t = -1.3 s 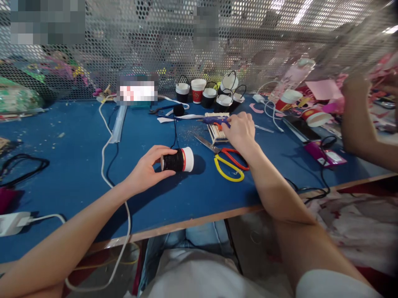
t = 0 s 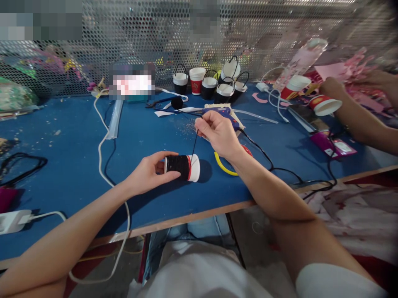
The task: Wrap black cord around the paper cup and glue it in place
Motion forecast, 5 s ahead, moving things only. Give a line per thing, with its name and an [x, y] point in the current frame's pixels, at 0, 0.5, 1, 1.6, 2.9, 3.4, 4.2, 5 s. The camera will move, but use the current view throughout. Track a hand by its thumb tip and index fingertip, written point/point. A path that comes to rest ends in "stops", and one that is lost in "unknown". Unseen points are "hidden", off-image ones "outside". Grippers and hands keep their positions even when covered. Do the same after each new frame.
paper cup wrapped in black cord: [182, 167] [185, 170] [186, 165] [182, 162] [183, 163] [188, 176] [176, 154] [171, 151]
blue hot glue gun: [225, 116] [225, 116] [225, 116] [225, 116] [225, 116] [225, 116] hidden [205, 130]
black cord: [196, 137] [191, 135] [187, 131] [185, 130] [185, 129] [175, 131] [175, 124] [175, 124]
left hand: [179, 175]/[179, 157] [179, 182]/[182, 157] [178, 179]/[184, 158] [176, 169]/[176, 154] [178, 175]/[180, 150] [180, 188]/[188, 160] [172, 168]/[173, 144] [170, 163]/[170, 146]
right hand: [196, 119]/[202, 128] [187, 128]/[196, 135] [183, 136]/[191, 144] [183, 139]/[192, 146] [182, 139]/[189, 145] [172, 149]/[179, 153] unknown

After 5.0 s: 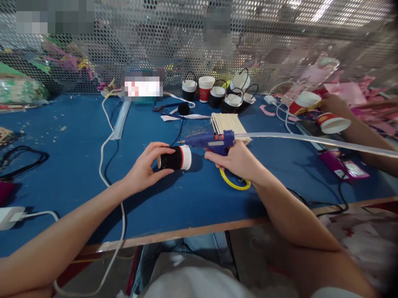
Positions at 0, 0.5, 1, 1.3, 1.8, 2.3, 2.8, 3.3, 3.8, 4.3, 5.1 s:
blue hot glue gun: [214, 142] [213, 145] [212, 145] [213, 146] [213, 149] [214, 152] [212, 155] [216, 151] [217, 148] [215, 147] [226, 131]
right hand: [206, 153]/[210, 156] [205, 156]/[214, 158] [206, 156]/[220, 160] [207, 157]/[218, 160] [208, 159]/[216, 160] [208, 162]/[217, 163] [209, 165]/[211, 166] [209, 162]/[218, 164] [210, 158]/[219, 161] [209, 157]/[215, 158] [219, 143]/[223, 142]

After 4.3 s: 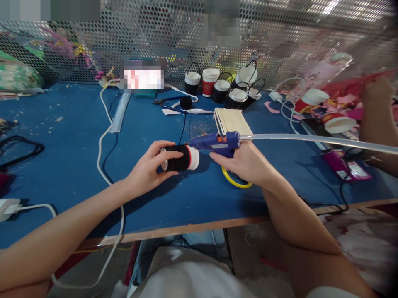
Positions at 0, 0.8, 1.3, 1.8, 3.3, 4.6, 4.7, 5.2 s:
paper cup wrapped in black cord: [181, 158] [175, 151] [178, 155] [182, 161] [190, 173] [184, 159] [183, 159] [183, 166]
blue hot glue gun: [219, 143] [232, 126] [227, 118] [233, 122] stops
black cord: [184, 127] [184, 127] [184, 127] [184, 127] [194, 132] [186, 127] [186, 126] [185, 130]
left hand: [176, 170]/[181, 156] [174, 163]/[170, 143] [176, 167]/[175, 146] [177, 173]/[184, 158] [181, 189]/[188, 162] [177, 173]/[181, 157] [178, 173]/[180, 154] [182, 178]/[181, 154]
right hand: [212, 153]/[218, 155] [222, 139]/[226, 139] [230, 120]/[235, 126] [186, 134]/[186, 150] [187, 138]/[194, 147] unknown

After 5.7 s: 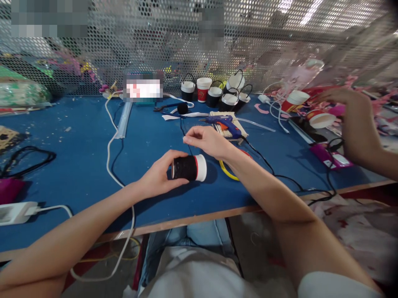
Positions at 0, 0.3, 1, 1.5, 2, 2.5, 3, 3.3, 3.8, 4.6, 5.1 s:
paper cup wrapped in black cord: [189, 168] [190, 173] [184, 162] [181, 157] [178, 154] [179, 155] [177, 152] [175, 152] [176, 153] [180, 156] [176, 152]
blue hot glue gun: [225, 123] [225, 123] [224, 118] [219, 124] [216, 141] [214, 143] [216, 146] stops
left hand: [187, 180]/[188, 156] [188, 184]/[193, 160] [183, 173]/[185, 151] [178, 167]/[182, 148] [175, 164]/[178, 146] [176, 164]/[179, 147] [177, 164]/[177, 144] [177, 163]/[173, 143] [176, 164]/[177, 145] [178, 166]/[182, 149] [178, 163]/[175, 144]
right hand: [183, 139]/[186, 143] [180, 141]/[184, 146] [228, 129]/[229, 127] [217, 134]/[219, 137] [210, 152]/[216, 154] [208, 152]/[211, 152] [210, 155]/[217, 159] stops

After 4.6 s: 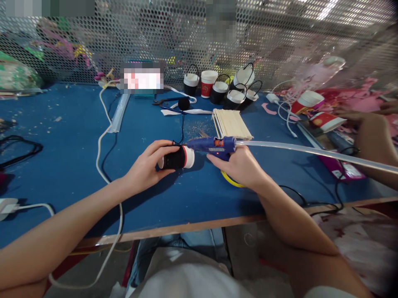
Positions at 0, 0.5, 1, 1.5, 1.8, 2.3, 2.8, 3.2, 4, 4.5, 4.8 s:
paper cup wrapped in black cord: [177, 157] [172, 153] [170, 149] [170, 148] [171, 148] [179, 158] [186, 169] [184, 168] [187, 176] stops
blue hot glue gun: [216, 147] [216, 150] [219, 144] [229, 111] [229, 116] [235, 121] stops
black cord: [182, 127] [182, 127] [182, 127] [182, 127] [182, 127] [182, 127] [183, 130] [202, 139] [198, 139] [191, 134] [189, 133]
left hand: [174, 168]/[179, 150] [174, 165]/[172, 143] [172, 160]/[167, 140] [172, 159]/[165, 138] [172, 160]/[167, 138] [177, 171]/[178, 147] [179, 180]/[185, 159] [180, 180]/[179, 155] [181, 189]/[185, 163] [181, 192]/[187, 163] [180, 192]/[187, 163]
right hand: [209, 156]/[216, 159] [210, 159]/[215, 161] [211, 157]/[217, 158] [230, 118]/[239, 129] [228, 119]/[236, 127] [197, 134]/[197, 139] [178, 146]/[181, 152] [201, 127]/[203, 136] [193, 133]/[202, 141] [185, 143]/[194, 151] [184, 147]/[193, 154]

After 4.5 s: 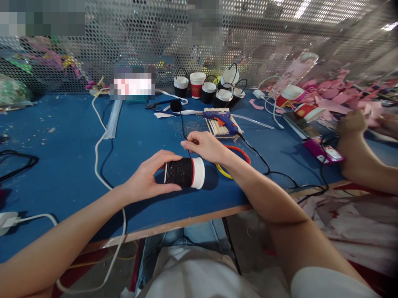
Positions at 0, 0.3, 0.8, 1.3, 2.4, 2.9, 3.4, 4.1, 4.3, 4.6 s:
paper cup wrapped in black cord: [185, 172] [185, 171] [185, 170] [175, 156] [182, 173] [178, 163] [176, 160] [170, 151] stops
blue hot glue gun: [224, 118] [224, 118] [224, 118] [224, 118] [224, 118] [220, 117] [217, 123] [211, 134] [208, 137] [208, 139]
black cord: [184, 133] [183, 133] [184, 132] [181, 126] [173, 131] [174, 126] stops
left hand: [179, 188]/[183, 160] [179, 188]/[183, 160] [179, 185]/[184, 160] [174, 171]/[170, 148] [180, 185]/[184, 158] [177, 175]/[175, 152] [174, 172]/[174, 149] [169, 163]/[169, 143] [168, 162]/[171, 146] [169, 162]/[171, 146]
right hand: [180, 143]/[189, 150] [179, 146]/[188, 152] [179, 147]/[189, 151] [187, 149]/[182, 141] [178, 140]/[171, 151] [226, 123]/[229, 126] unknown

